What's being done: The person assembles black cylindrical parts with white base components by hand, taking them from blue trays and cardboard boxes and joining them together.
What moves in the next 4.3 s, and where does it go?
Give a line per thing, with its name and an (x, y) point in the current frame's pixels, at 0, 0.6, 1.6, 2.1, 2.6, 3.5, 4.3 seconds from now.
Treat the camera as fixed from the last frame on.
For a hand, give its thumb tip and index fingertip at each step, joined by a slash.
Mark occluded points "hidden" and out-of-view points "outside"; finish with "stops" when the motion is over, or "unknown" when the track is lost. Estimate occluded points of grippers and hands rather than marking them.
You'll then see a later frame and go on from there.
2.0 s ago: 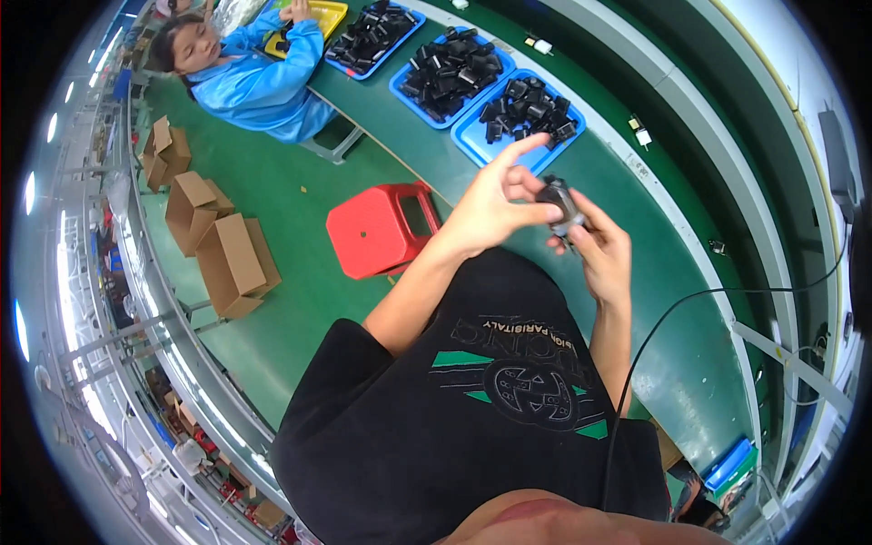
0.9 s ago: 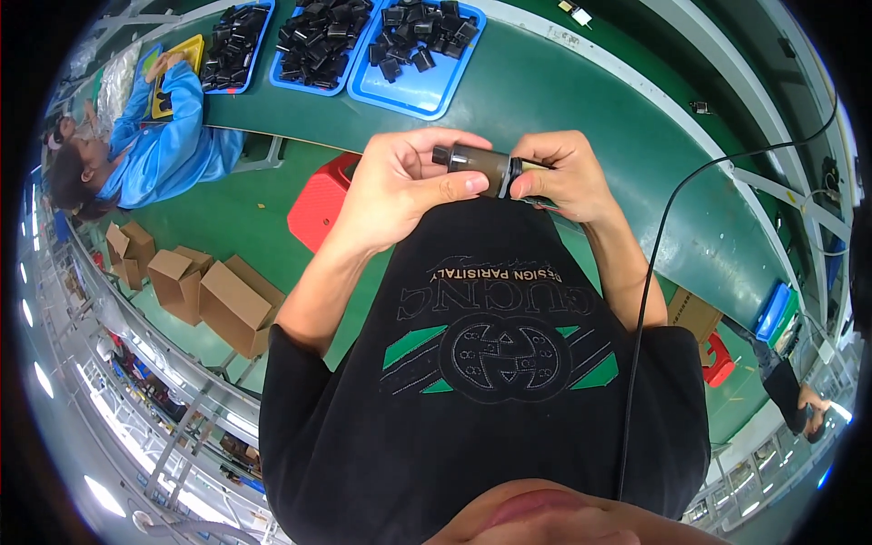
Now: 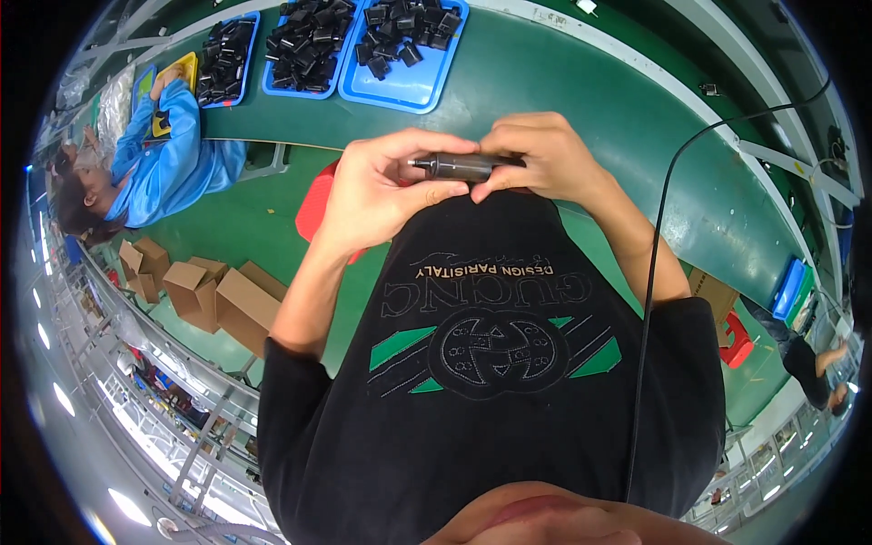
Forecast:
black plastic shell: (454, 168) (528, 12) (612, 3) stops
white base component with battery: (504, 163) (544, 25) (616, 19) stops
black plastic shell: hidden hidden (365, 94) (402, 123) (406, 114) (509, 73) (533, 130)
white base component with battery: (586, 4) (586, 4) (607, 13) (617, 28) (610, 18) (588, 130) (636, 202)
left hand: (457, 182)/(463, 140) (411, 139)/(402, 118) (380, 99)/(370, 87) (407, 120)/(407, 108) (410, 116)/(415, 101) (496, 72)/(498, 43) (525, 134)/(520, 92)
right hand: (478, 186)/(490, 163) (527, 38)/(540, 33) (586, 23)/(607, 22) (597, 33)/(612, 36) (590, 25)/(609, 31) (550, 155)/(545, 118) (572, 187)/(587, 161)

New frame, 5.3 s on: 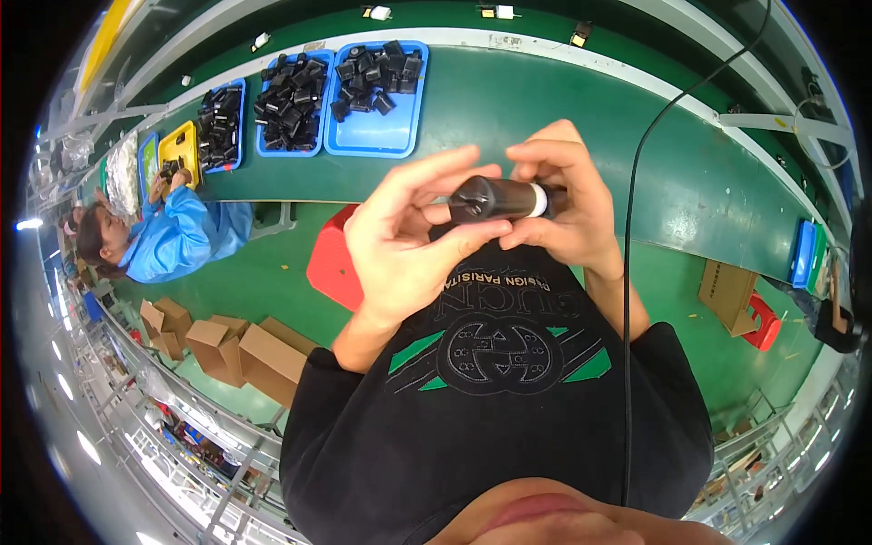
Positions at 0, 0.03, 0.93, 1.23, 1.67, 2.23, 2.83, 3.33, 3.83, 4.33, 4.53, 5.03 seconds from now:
black plastic shell: (490, 200) (489, 206) (492, 244) (490, 237) (497, 245) (462, 206) (495, 178) (498, 65) (523, 19) stops
white base component with battery: (542, 200) (539, 199) hidden hidden hidden (519, 210) (534, 186) (518, 66) (541, 24) stops
black plastic shell: hidden hidden hidden hidden hidden hidden hidden hidden (369, 125) (401, 51) (454, 74) (500, 166)
white base component with battery: (501, 12) (501, 12) (501, 12) (501, 12) (501, 12) (501, 12) (501, 12) (501, 12) outside outside (541, 48) (564, 197)
left hand: (499, 225)/(468, 153) (499, 228)/(472, 159) (504, 258)/(511, 205) (501, 251)/(507, 197) (504, 257)/(513, 206) (477, 213)/(465, 158) (484, 191)/(481, 164) (407, 144)/(389, 125) (378, 131)/(363, 116) (404, 55)/(400, 44) (438, 72)/(447, 64) (494, 178)/(483, 143)
right hand: (497, 239)/(510, 155) (498, 238)/(507, 159) (511, 220)/(508, 188) (505, 238)/(502, 179) (505, 236)/(504, 178) (507, 222)/(510, 215) (495, 192)/(504, 205) (491, 75)/(499, 76) (574, 33)/(586, 54) (529, 60)/(538, 55) (500, 124)/(505, 106) (529, 200)/(538, 177)

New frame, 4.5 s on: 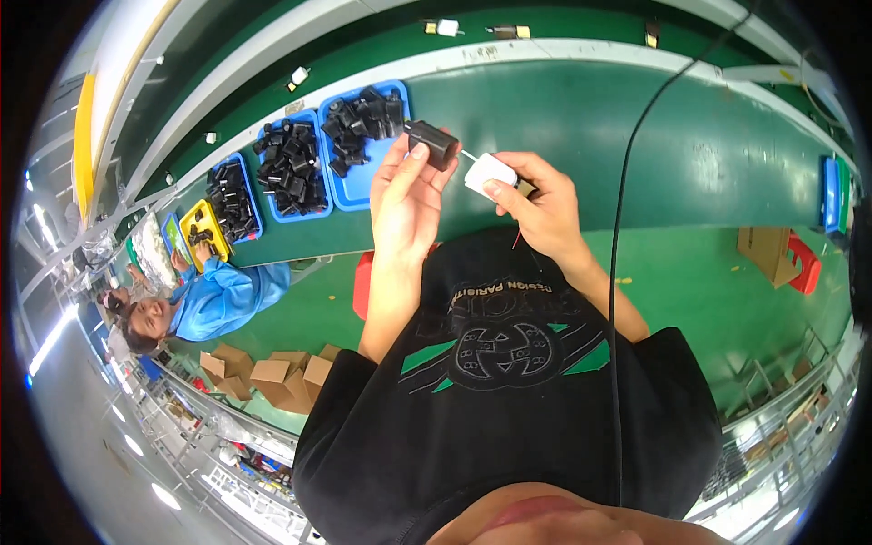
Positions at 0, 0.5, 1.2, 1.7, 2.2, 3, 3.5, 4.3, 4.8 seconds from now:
black plastic shell: (432, 143) (499, 254) (522, 354) (523, 366) (519, 374) (527, 392) (499, 311) (496, 209) (518, 132)
white base component with battery: (493, 177) (561, 310) (539, 350) hidden hidden hidden (534, 326) (520, 223) (533, 143)
left hand: (414, 150)/(422, 131) (491, 259)/(473, 226) (525, 338)/(516, 315) (520, 348)/(519, 328) (524, 352)/(518, 334) (530, 363)/(524, 342) (507, 312)/(506, 274) (381, 184)/(362, 173) (433, 199)/(431, 185)
right hand: (490, 186)/(493, 162) (528, 271)/(533, 248) (524, 323)/(529, 281) (532, 338)/(533, 286) (536, 339)/(532, 285) (534, 357)/(546, 298) (523, 306)/(536, 296) (506, 212)/(518, 220) (514, 131)/(521, 146)

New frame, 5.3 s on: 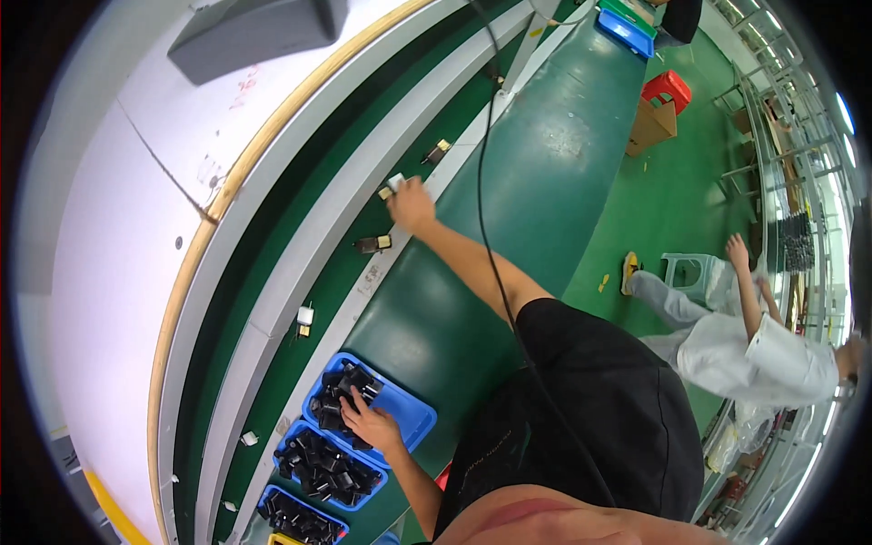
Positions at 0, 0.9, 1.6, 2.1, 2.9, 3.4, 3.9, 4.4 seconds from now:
black plastic shell: hidden (367, 443) (482, 425) (510, 439) (558, 454) (571, 453) (573, 462) (495, 438)
white base component with battery: (394, 185) (375, 235) (547, 378) (578, 426) (602, 452) (601, 448) (594, 446) (510, 418)
left hand: (373, 412)/(350, 389) (386, 446)/(360, 443) (484, 417)/(455, 410) (511, 435)/(467, 416) (561, 440)/(522, 433) (576, 441)/(541, 432) (574, 444)/(554, 428) (499, 426)/(475, 410)
right hand: (387, 201)/(401, 191) (386, 229)/(391, 226) (539, 367)/(502, 337) (554, 411)/(536, 394) (568, 432)/(551, 414) (582, 430)/(573, 413) (580, 434)/(577, 412) (505, 416)/(500, 403)

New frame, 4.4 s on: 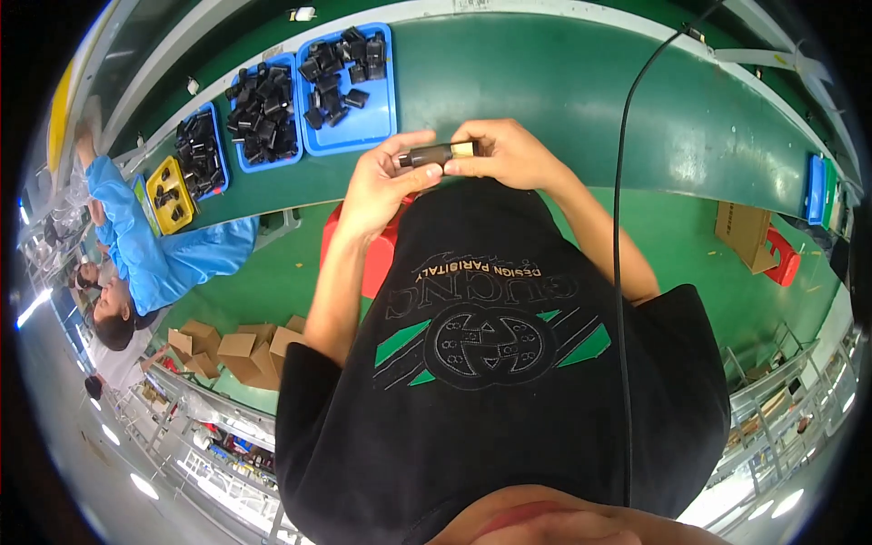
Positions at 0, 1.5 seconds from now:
black plastic shell: (426, 157) outside
white base component with battery: (463, 149) outside
left hand: (437, 171)/(434, 142) (315, 118)/(346, 81)
right hand: (451, 170)/(460, 160) (419, 101)/(424, 75)

